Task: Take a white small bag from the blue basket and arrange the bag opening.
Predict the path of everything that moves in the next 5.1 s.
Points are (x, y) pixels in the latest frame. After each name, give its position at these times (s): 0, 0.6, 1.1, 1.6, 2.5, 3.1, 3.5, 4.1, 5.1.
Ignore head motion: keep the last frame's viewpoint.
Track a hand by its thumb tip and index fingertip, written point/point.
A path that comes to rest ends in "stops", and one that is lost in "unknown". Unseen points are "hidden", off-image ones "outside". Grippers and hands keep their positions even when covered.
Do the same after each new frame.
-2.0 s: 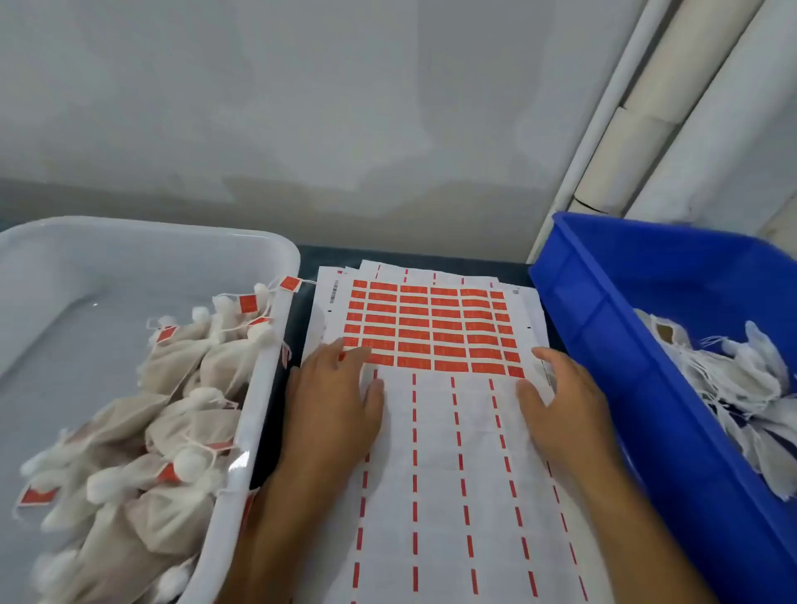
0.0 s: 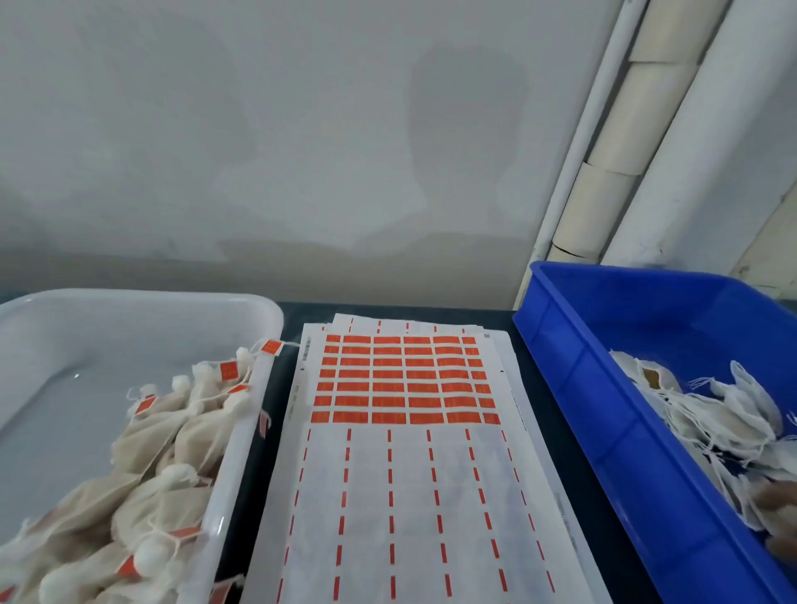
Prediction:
small white drawstring bag: hidden hidden hidden hidden (391, 439) (398, 469) (410, 469) (419, 450) (403, 436)

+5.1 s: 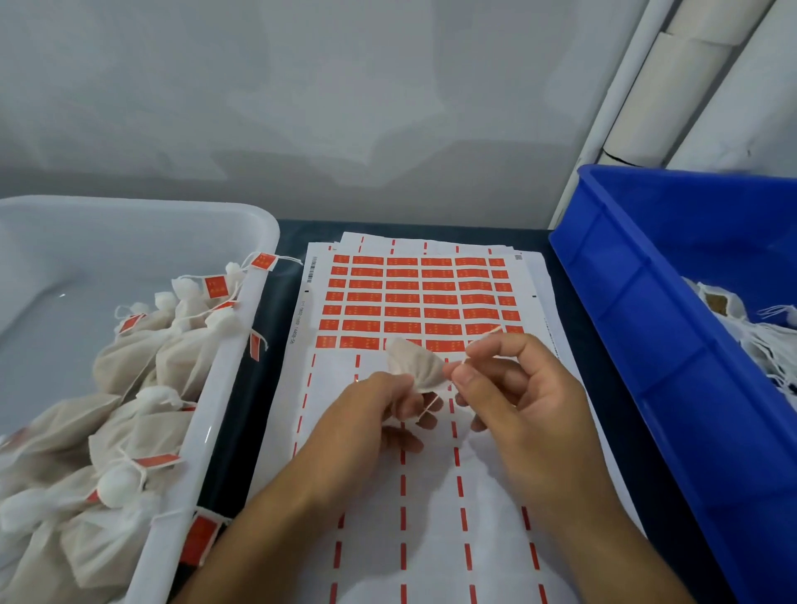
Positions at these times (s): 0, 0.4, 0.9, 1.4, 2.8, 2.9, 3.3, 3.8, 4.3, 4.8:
small white drawstring bag: (416, 365) (424, 428) (422, 421) (409, 420) (458, 414) (458, 417) (453, 418) (463, 427) (469, 421) (465, 421)
left hand: (413, 377)/(431, 417) (452, 411)/(461, 417) (413, 384)/(430, 443) (401, 359)/(438, 389) (457, 393)/(454, 384) (462, 392)/(455, 383) (444, 392)/(445, 388) (440, 385)/(448, 402) (452, 387)/(448, 395) (455, 393)/(448, 378)
right hand: (461, 373)/(466, 355) (433, 398)/(433, 383) (434, 411)/(438, 397) (430, 423)/(409, 388) (455, 379)/(450, 375) (456, 378)/(449, 374) (450, 378)/(442, 384) (465, 372)/(428, 373) (469, 374)/(428, 376) (461, 370)/(435, 367)

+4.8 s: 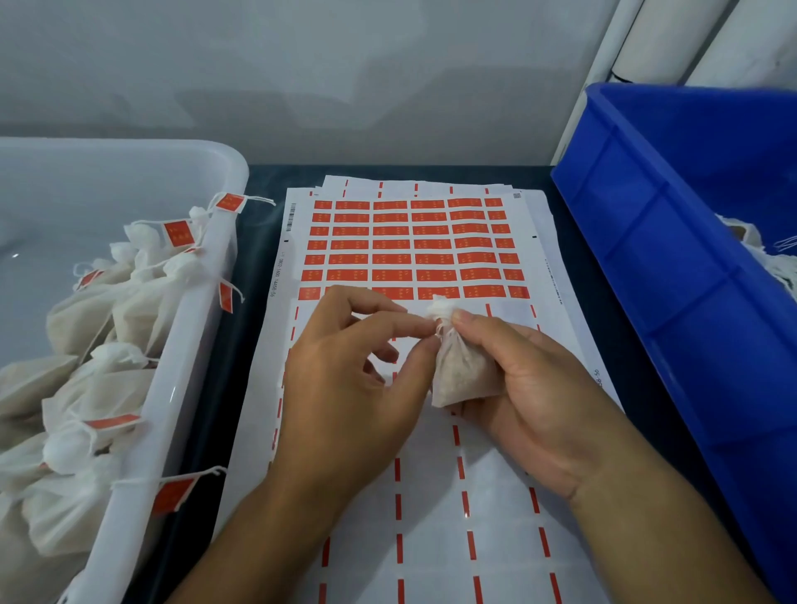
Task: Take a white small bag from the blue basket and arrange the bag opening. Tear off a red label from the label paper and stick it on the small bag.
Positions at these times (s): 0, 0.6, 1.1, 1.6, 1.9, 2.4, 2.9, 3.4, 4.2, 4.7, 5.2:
small white drawstring bag: (462, 365) (446, 380) (458, 352) (468, 349) (515, 324) (522, 321) (508, 287) (477, 307) (500, 296) stops
sheet of red labels: (423, 417) (423, 417) (423, 417) (423, 417) (421, 355) (434, 385) (425, 387) (446, 402) (471, 398) stops
red label: (313, 293) (313, 293) (313, 293) (313, 293) (313, 293) (338, 344) (343, 335) (375, 338) (382, 336) (385, 333) (394, 337)
left hand: (450, 335)/(442, 319) (416, 330)/(427, 354) (380, 315)/(390, 317) (359, 286)/(376, 295) (352, 329)/(309, 280) (387, 367)/(334, 297) (364, 332)/(329, 273) (353, 305)/(335, 282) (375, 336)/(355, 319) (375, 334)/(353, 305) (384, 345)/(364, 319)
right hand: (456, 312)/(428, 311) (443, 319)/(440, 339) (419, 346)/(412, 305) (434, 327)/(442, 332) (510, 272)/(520, 283) (527, 272)/(533, 276) (518, 247)/(522, 250) (414, 308)/(428, 275) (383, 352)/(380, 336) (393, 338)/(392, 339) (397, 342)/(390, 349)

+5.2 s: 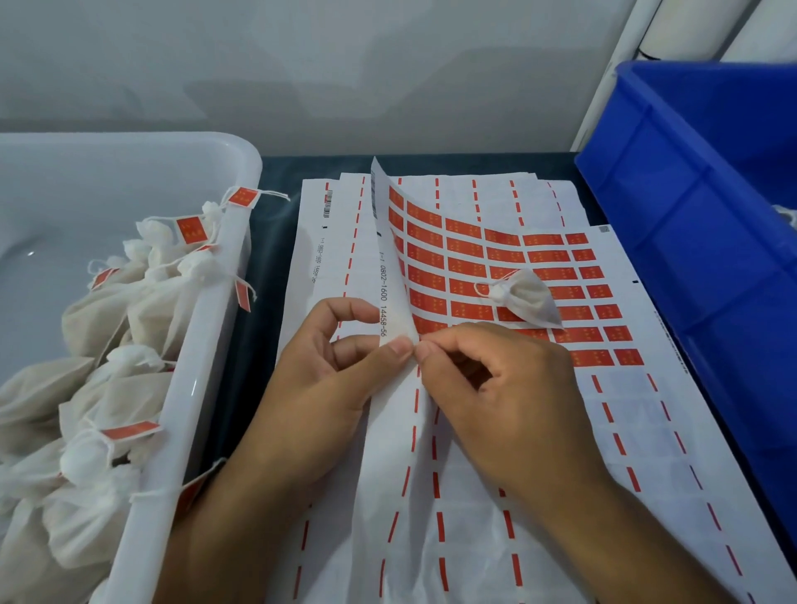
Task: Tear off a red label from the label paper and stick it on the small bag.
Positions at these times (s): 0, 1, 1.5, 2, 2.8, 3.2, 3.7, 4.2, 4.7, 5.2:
small white drawstring bag: (528, 298) (528, 298) (537, 297) (525, 306) (457, 428) (457, 436) (450, 439) (411, 376) (421, 379) (407, 379)
sheet of red labels: (501, 405) (482, 404) stops
red label: (421, 341) (466, 298) (589, 242) (566, 273) (460, 333) (455, 338) (451, 333) (457, 317) (468, 314) (454, 328)
left hand: (407, 347)/(384, 318) (376, 348)/(331, 282) (528, 272)/(517, 249) (517, 268)/(525, 258) (474, 365)/(497, 303) (477, 342)/(499, 295) (477, 342)/(470, 252) (482, 331)/(448, 285) (478, 344)/(477, 309) (467, 322)/(463, 318)
right hand: (422, 344)/(412, 350) (502, 283)/(479, 289) (631, 243)/(614, 244) (586, 263)/(586, 253) (493, 332)/(512, 314) (494, 333)/(520, 325) (496, 331)/(479, 310) (493, 316)/(497, 298) (510, 313)/(522, 298) (492, 316)/(501, 283)

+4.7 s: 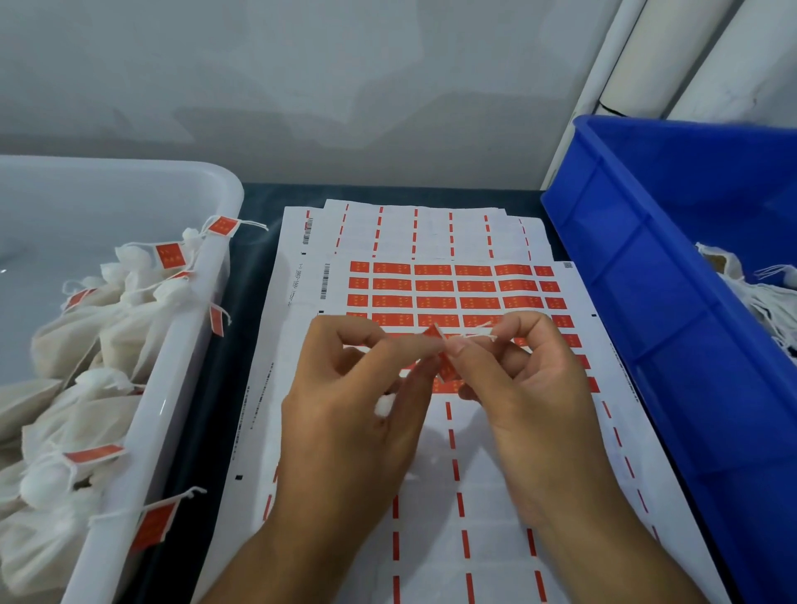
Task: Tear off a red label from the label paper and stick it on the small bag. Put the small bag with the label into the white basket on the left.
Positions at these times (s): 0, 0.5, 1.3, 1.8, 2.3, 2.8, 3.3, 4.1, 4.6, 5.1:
small white drawstring bag: (387, 403) (375, 404) (396, 340) (41, 332) (82, 329) stops
red label: (436, 341) (422, 354) (418, 260) (65, 217) (142, 287) stops
left hand: (437, 372)/(436, 339) (425, 351)/(423, 348) (376, 333)/(368, 310) unknown
right hand: (464, 345)/(479, 330) (448, 347)/(460, 315) (395, 229)/(381, 250) outside unknown

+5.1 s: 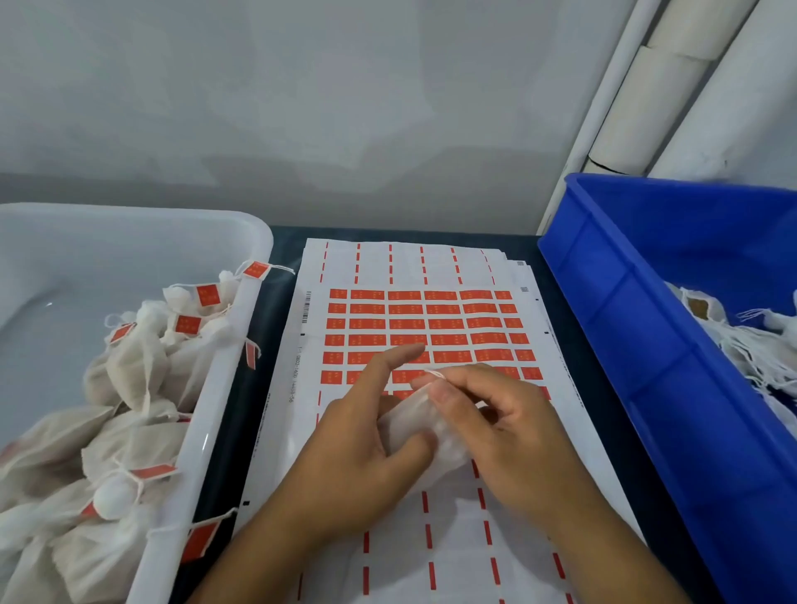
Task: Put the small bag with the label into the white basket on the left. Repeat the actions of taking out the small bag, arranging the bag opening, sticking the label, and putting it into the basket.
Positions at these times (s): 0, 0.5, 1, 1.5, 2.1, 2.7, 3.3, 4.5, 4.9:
small white drawstring bag: (426, 433) (434, 424) (436, 410) (384, 373) (419, 422) (444, 464) (410, 452) (447, 445) (450, 446)
left hand: (437, 432)/(430, 347) (473, 445)/(451, 421) (420, 373)/(475, 430) (373, 363)/(416, 398) (469, 446)/(462, 470) (431, 396)/(444, 462) (406, 373)/(440, 409) (439, 399)/(436, 407) (443, 407)/(432, 386)
right hand: (436, 384)/(413, 385) (511, 346)/(476, 344) (481, 366)/(455, 371) (441, 391)/(405, 394) (431, 417)/(412, 401) (445, 417)/(442, 413) (421, 450)/(404, 411) (460, 393)/(424, 379) (453, 389)/(426, 375)

